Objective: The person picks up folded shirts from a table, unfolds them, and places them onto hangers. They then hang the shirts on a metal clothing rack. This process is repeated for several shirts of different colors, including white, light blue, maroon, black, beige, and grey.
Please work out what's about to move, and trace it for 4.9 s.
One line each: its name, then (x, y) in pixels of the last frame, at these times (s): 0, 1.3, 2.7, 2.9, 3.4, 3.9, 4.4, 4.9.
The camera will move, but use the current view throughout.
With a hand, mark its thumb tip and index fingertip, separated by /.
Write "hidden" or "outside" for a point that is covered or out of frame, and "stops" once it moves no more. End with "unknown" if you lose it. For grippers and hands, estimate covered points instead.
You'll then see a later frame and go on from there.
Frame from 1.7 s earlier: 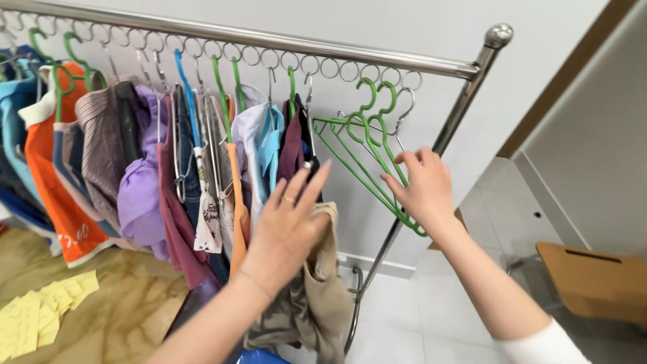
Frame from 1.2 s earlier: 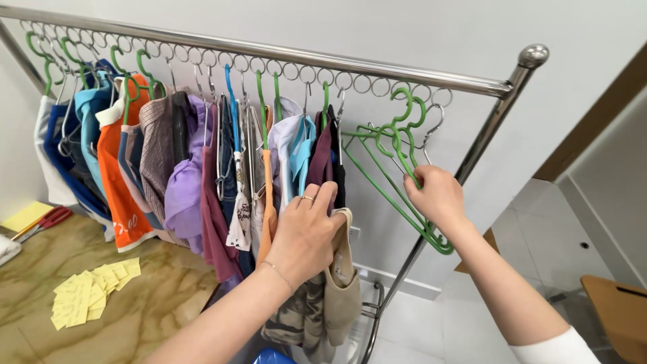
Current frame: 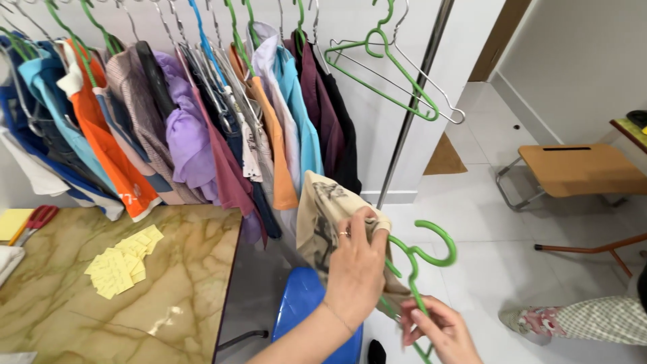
beige printed T-shirt: (329, 227) (335, 308) (466, 271) (426, 231) (389, 90) (350, 97) (369, 164) (369, 164)
green plastic hanger: (414, 278) (465, 243) (552, 232) (444, 181) (361, 13) (337, 40) stops
left hand: (364, 251)/(381, 227) (335, 261)/(289, 268) (374, 263)/(371, 227) (394, 232)/(385, 199) (372, 118)/(360, 107) (367, 137)/(355, 129) (345, 209)/(348, 199) (323, 254)/(324, 238)
right hand: (415, 311)/(404, 305) (375, 310)/(384, 293) (546, 274)/(543, 271) (451, 230)/(448, 231) (361, 77)/(360, 72) (348, 119)/(345, 101) (412, 229)/(405, 229) (484, 271)/(484, 273)

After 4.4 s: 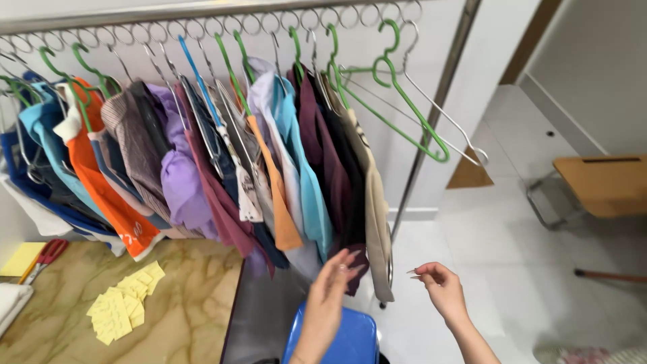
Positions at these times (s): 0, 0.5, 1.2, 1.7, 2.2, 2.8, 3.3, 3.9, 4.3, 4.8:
white T-shirt: (12, 306) (12, 306) (12, 306) (12, 306) (12, 306) (12, 306) (21, 318) (62, 334) outside outside
left hand: (341, 267)/(347, 250) (312, 330)/(316, 303) outside outside outside outside outside outside outside outside
right hand: (424, 275)/(417, 273) (509, 346)/(509, 349) outside outside outside (66, 313)/(79, 315) (5, 318)/(29, 319) (52, 346)/(68, 329) outside outside

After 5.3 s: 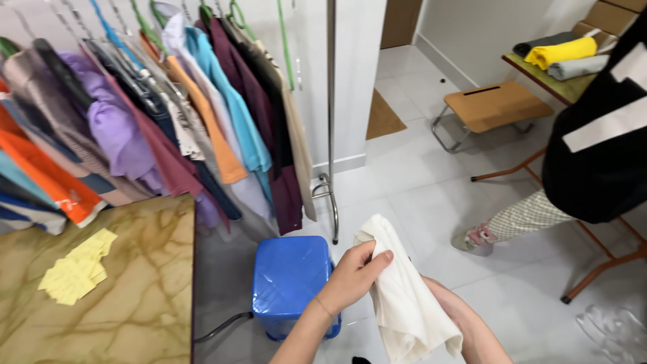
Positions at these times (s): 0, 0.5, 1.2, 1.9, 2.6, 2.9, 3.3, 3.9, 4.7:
white T-shirt: (404, 293) (409, 272) (414, 239) (561, 225) (551, 306) (386, 226) (479, 251) (502, 266) (304, 167)
left hand: (390, 253)/(365, 265) (398, 239)/(384, 253) (320, 218)/(309, 230) (371, 254)/(345, 228) (420, 205)/(418, 203) (545, 249)/(529, 244) (413, 267)/(404, 244) (398, 289)/(377, 293) (266, 152)/(271, 150)
right hand: (400, 268)/(388, 278) (421, 259)/(413, 253) (542, 196)/(535, 187) (621, 183)/(638, 162) outside (452, 266)/(460, 228) (462, 269)/(450, 236) (498, 259)/(485, 250) (390, 184)/(384, 172)

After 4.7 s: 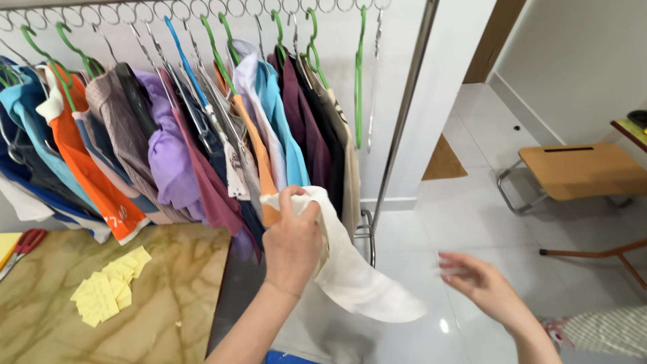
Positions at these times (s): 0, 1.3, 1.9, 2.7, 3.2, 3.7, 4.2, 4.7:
green plastic hanger: (359, 86) (380, 177) (441, 296) (487, 324) (545, 298) (587, 299) (527, 308) (494, 255)
white T-shirt: (344, 268) (316, 240) (324, 284) (393, 312) (455, 360) outside outside outside
left hand: (303, 220)/(310, 219) (297, 219)/(301, 214) (315, 234)/(317, 222) outside/(470, 327) (434, 300)/(402, 305) (445, 324)/(406, 336) (396, 336)/(383, 336) (377, 308)/(364, 309)
right hand: (444, 277)/(439, 257) (385, 201)/(379, 189) (479, 356)/(456, 327) outside/(475, 344) (630, 343)/(636, 316) (477, 323)/(489, 296) (452, 319)/(455, 309) (463, 345)/(455, 329)

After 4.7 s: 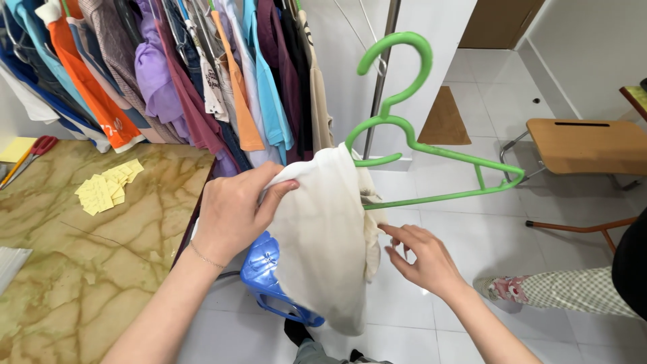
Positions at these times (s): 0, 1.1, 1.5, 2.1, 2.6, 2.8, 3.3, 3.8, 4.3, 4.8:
green plastic hanger: (404, 157) (413, 162) (448, 142) (493, 152) (350, 99) (328, 70) outside outside stops
white T-shirt: (323, 238) (382, 229) (370, 190) (403, 199) (341, 147) (327, 115) (318, 21) (324, 33) (327, 81) (310, 76)
left hand: (291, 183)/(283, 185) (305, 182)/(304, 174) (292, 155)/(296, 156) (319, 133)/(319, 126) (350, 100)/(350, 81) (338, 92)/(333, 72) (330, 92)/(317, 73) (323, 114)/(327, 104) (205, 202)/(209, 194) outside
right hand: (386, 248)/(382, 235) (496, 198)/(484, 200) (497, 190)/(498, 175) (517, 204)/(522, 210) (360, 149)/(358, 138) (338, 117)/(339, 107) (328, 42)/(328, 30) (344, 93)/(343, 78) (353, 158)/(351, 162) (202, 233)/(201, 237)

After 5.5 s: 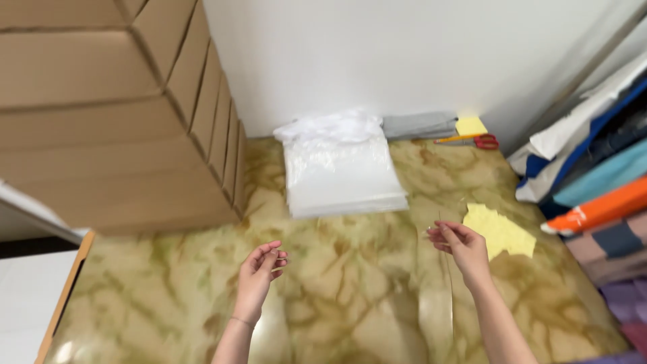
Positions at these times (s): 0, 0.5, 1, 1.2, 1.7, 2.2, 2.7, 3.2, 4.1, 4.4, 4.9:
grey T-shirt: (420, 125) (420, 125) (432, 128) (449, 135) (509, 209) (493, 353) outside outside hidden hidden hidden
left hand: (275, 249)/(280, 243) (292, 190)/(298, 188) (292, 170)/(297, 168) (298, 165)/(303, 163) (364, 182)/(370, 177) (436, 300)/(442, 298) outside outside outside unknown
right hand: (443, 225)/(436, 223) (422, 149)/(420, 153) (436, 122)/(431, 128) (453, 132)/(446, 133) (529, 221)/(505, 223) outside outside outside unknown

